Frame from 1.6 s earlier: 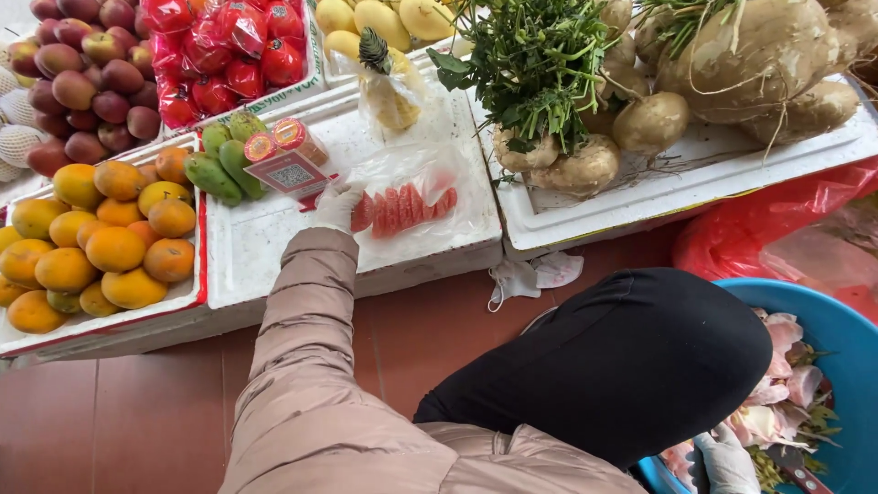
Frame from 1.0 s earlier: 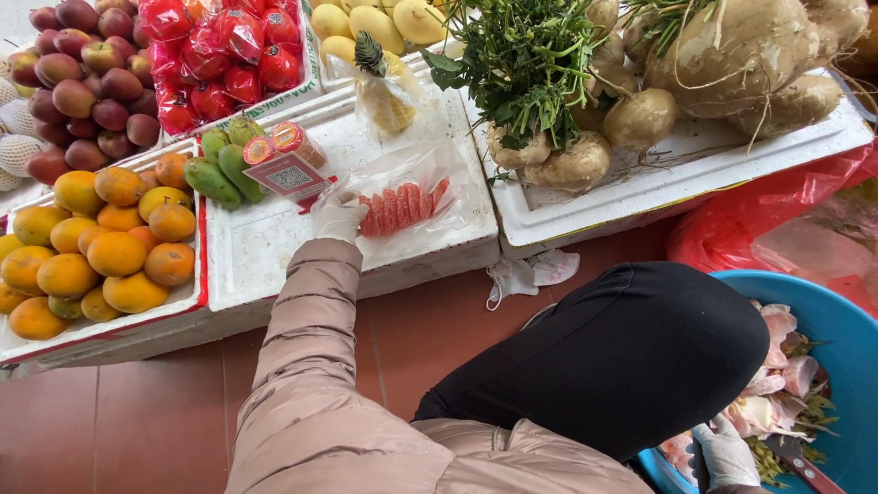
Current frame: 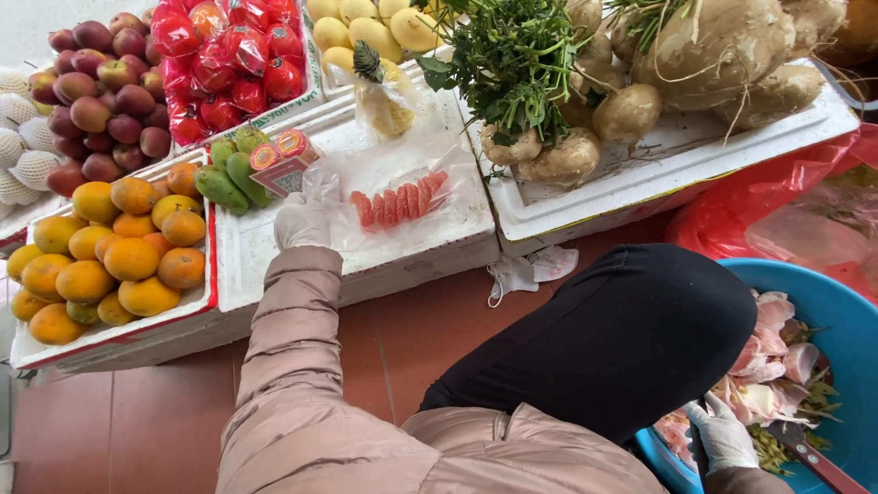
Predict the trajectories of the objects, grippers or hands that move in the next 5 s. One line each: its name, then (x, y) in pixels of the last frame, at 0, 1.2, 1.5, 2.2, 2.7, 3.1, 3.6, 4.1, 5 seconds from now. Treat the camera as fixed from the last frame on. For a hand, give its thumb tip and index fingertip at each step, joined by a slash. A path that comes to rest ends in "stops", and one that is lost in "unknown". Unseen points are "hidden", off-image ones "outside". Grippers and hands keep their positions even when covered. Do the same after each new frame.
clear plastic bag of pink pomelo segments: (391, 196) (396, 197) (394, 200) (388, 199) (385, 197) (378, 199) stops
left hand: (316, 175)/(319, 205) (369, 202)/(349, 204) (341, 195)/(332, 187) (358, 206)/(348, 205) (355, 200)/(347, 206) (334, 207)/(332, 205) (337, 216)/(309, 218) (349, 216)/(341, 212) (347, 213)/(309, 202)

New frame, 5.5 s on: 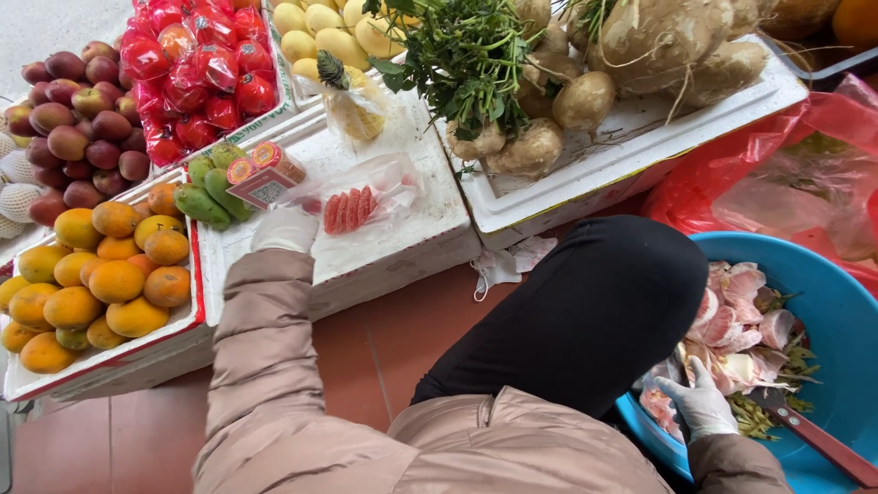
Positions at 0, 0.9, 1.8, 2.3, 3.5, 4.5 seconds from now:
clear plastic bag of pink pomelo segments: (357, 203) (442, 213) stops
dark-bladed knife with brown handle: (680, 370) outside outside outside (854, 403) outside
pale pink piece of pomelo: hidden hidden hidden (865, 373) outside outside
left hand: (316, 186)/(313, 189) (783, 309)/(766, 320) (798, 368)/(803, 356) (866, 372)/(867, 368) outside outside
right hand: (663, 382)/(693, 361) outside outside outside (828, 431)/outside (860, 415)/outside

